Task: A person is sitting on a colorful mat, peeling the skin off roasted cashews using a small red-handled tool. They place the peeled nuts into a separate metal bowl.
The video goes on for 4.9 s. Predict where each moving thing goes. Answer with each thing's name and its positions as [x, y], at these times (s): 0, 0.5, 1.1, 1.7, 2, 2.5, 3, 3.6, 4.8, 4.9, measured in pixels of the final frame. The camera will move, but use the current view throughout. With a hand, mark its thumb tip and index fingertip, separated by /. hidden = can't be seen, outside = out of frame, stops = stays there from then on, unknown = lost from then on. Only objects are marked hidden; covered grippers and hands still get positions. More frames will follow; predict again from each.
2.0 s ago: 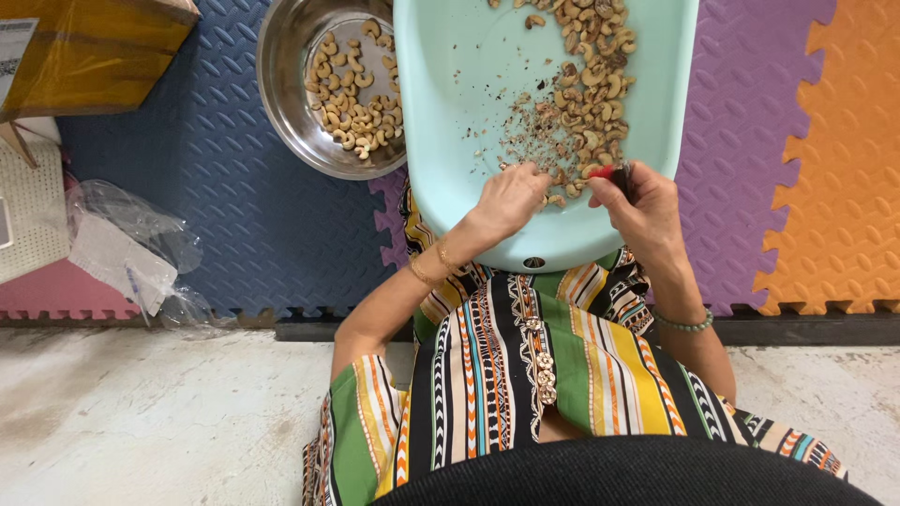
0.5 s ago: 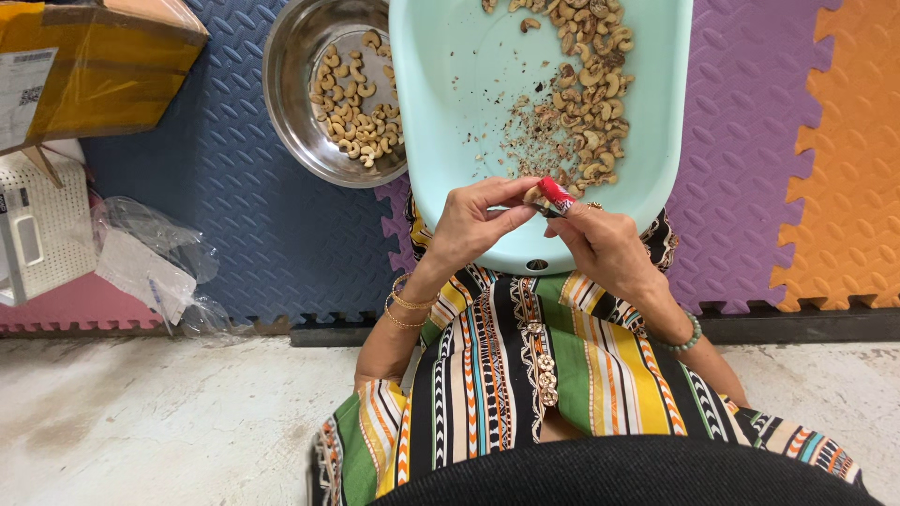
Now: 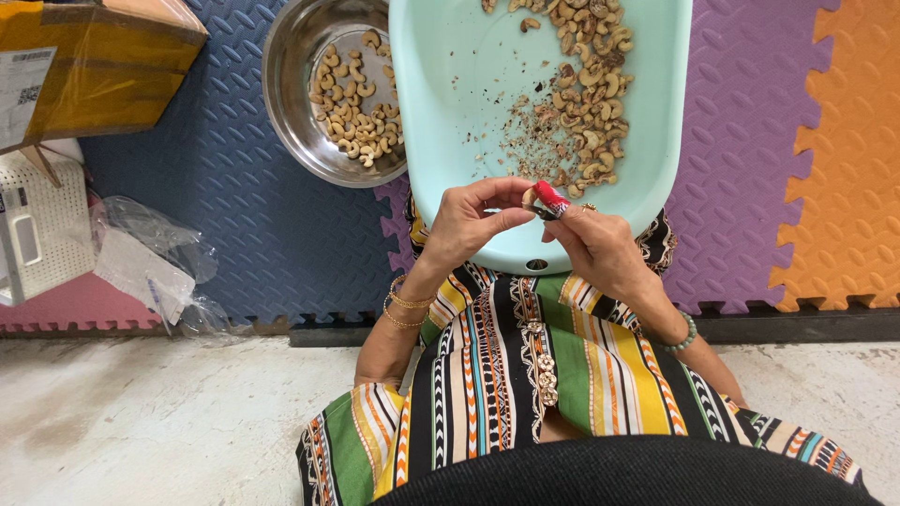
small peeling knife: [544, 212] [549, 206] [543, 205] [556, 199] [545, 213] [542, 210] [541, 204] [542, 210] [529, 211] [529, 211]
cashew nut: [529, 198] [531, 201] [529, 198] [530, 193] [526, 193] [527, 193] [524, 192] [524, 189] [511, 193] [512, 193]
left hand: [532, 214]/[531, 180] [535, 214]/[530, 183] [533, 212]/[525, 180] [520, 194]/[528, 177] [518, 195]/[527, 176] [519, 193]/[527, 174] [517, 195]/[521, 176] [515, 191]/[521, 172] [504, 195]/[509, 176] [504, 197]/[509, 177]
right hand: [550, 223]/[549, 228] [550, 211]/[543, 210] [547, 215]/[537, 209] [574, 203]/[552, 182] [553, 223]/[546, 224] [555, 222]/[543, 206] [553, 215]/[540, 209] [550, 221]/[537, 203] [536, 220]/[529, 219] [538, 220]/[534, 221]

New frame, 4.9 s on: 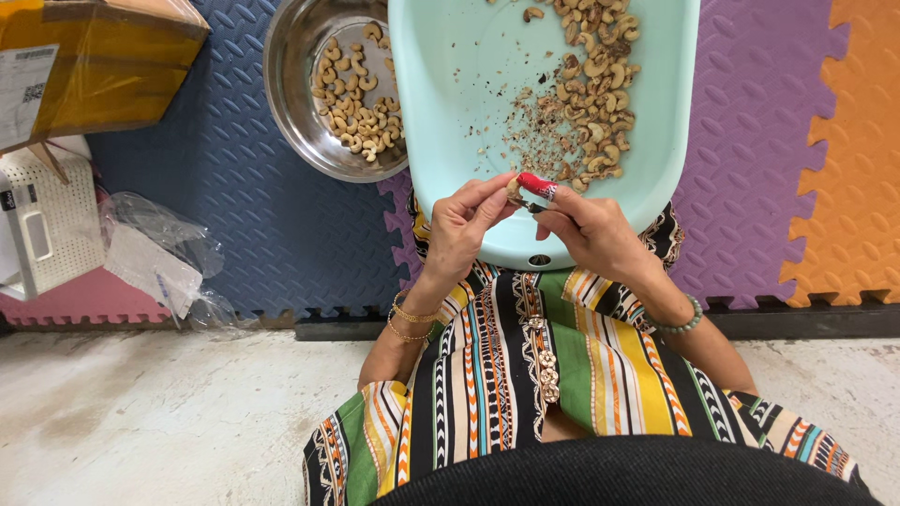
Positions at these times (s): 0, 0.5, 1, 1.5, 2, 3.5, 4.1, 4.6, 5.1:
small peeling knife: [532, 207] [530, 201] [531, 197] [541, 195] [535, 203] [534, 190] [535, 190] [545, 188] [549, 193]
cashew nut: [513, 188] [513, 189] [512, 182] [514, 177] [518, 179] [512, 178] [515, 179] [522, 179] [530, 179]
left hand: [505, 193]/[510, 172] [505, 191]/[510, 169] [508, 184]/[509, 164] [505, 181]/[512, 162] [510, 180]/[516, 164] [504, 182]/[508, 165] [507, 182]/[512, 165] [509, 184]/[519, 163] [526, 190]/[527, 158]
right hand: [540, 216]/[536, 217] [537, 209]/[535, 212] [536, 202]/[531, 210] [550, 203]/[532, 179] [540, 209]/[530, 195] [539, 202]/[530, 199] [552, 192]/[539, 195] [549, 201]/[545, 177] [561, 200]/[544, 170]

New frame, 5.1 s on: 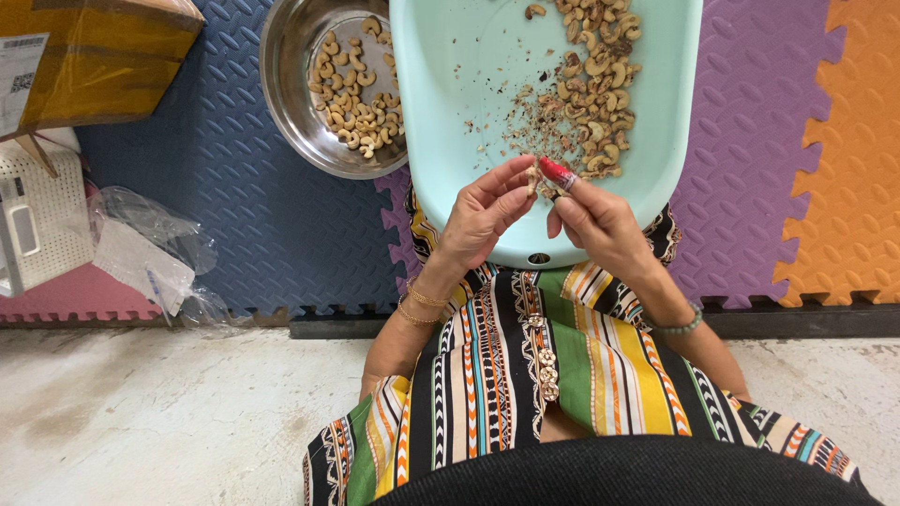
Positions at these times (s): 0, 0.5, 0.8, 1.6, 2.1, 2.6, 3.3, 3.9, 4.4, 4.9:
small peeling knife: [551, 193] [544, 201] [543, 198] [538, 193] [541, 189] [551, 198] [534, 199] [537, 199] [540, 192] [542, 191]
cashew nut: [532, 179] [527, 174] [528, 173] [523, 180] [523, 185] [520, 183] [514, 174] stops
left hand: [527, 189]/[528, 158] [526, 191]/[524, 157] [525, 190]/[525, 156] [519, 191]/[520, 160] [521, 193]/[524, 163] [513, 185]/[519, 166] [513, 178]/[510, 159] stops
right hand: [563, 200]/[546, 169] [553, 211]/[540, 186] [552, 207]/[538, 189] [548, 205]/[542, 207] [550, 197]/[543, 207] [553, 204]/[546, 189] [543, 211]/[531, 209] [545, 205]/[537, 212] [546, 202]/[538, 206] [548, 199]/[539, 201]

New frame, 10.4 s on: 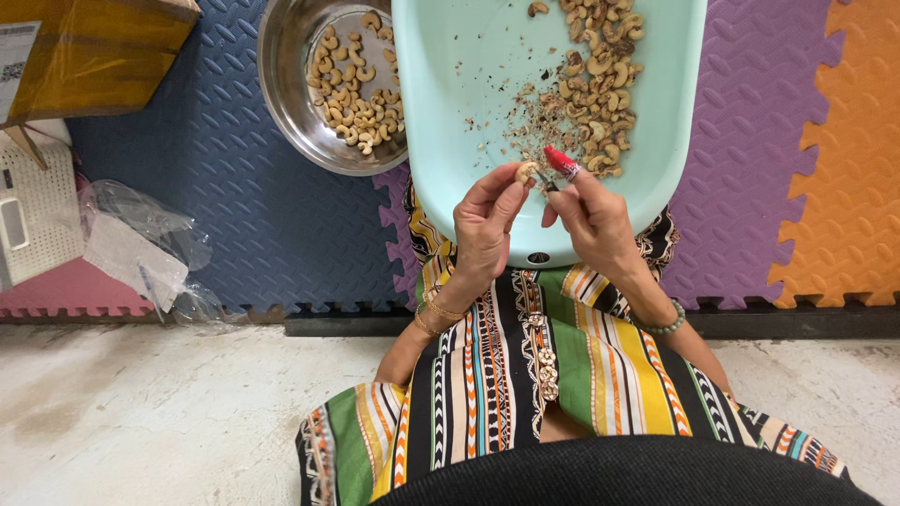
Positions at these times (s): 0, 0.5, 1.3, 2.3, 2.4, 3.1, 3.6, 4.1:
right hand: [554, 192]/[544, 165] [548, 204]/[539, 201] [542, 198]/[539, 204] [543, 198]/[539, 204] [545, 199]/[541, 201] [539, 201]/[543, 204] [542, 200]/[534, 179] [538, 191]/[532, 188]

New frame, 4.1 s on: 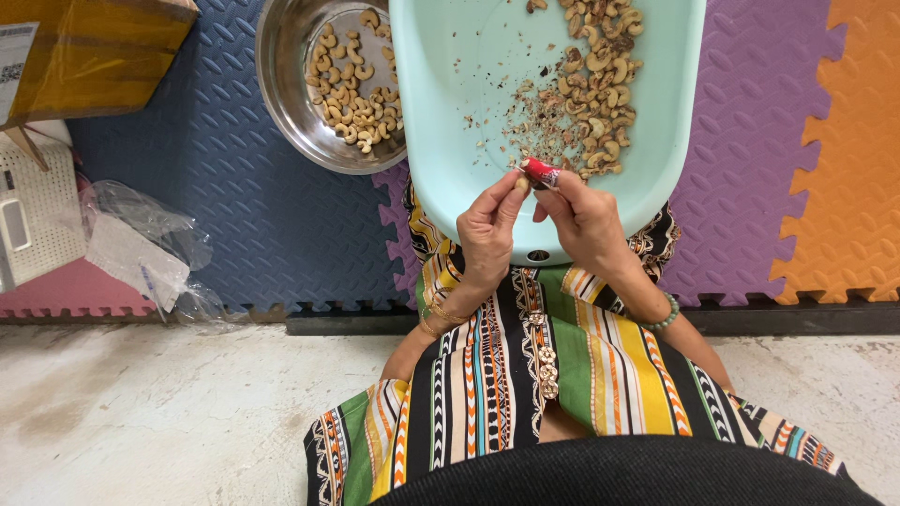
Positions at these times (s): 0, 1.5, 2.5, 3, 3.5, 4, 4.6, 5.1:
small peeling knife: [539, 183] [557, 183] [628, 153] [622, 156] [614, 162] [608, 162] [585, 178] [588, 182]
cashew nut: hidden hidden hidden hidden hidden [571, 130] [560, 157] [547, 165]
left hand: [518, 192]/[513, 169] [522, 200]/[515, 178] [513, 113]/[517, 92] [550, 121]/[560, 109] [557, 100]/[559, 73] [570, 142]/[575, 125] [560, 167]/[562, 136] [531, 175]/[545, 146]
right hand: [537, 189]/[531, 186] [561, 191]/[546, 162] [633, 160]/[627, 127] [623, 164]/[611, 135] [615, 167]/[603, 147] [608, 172]/[603, 140] [588, 193]/[579, 160] [594, 194]/[591, 151]

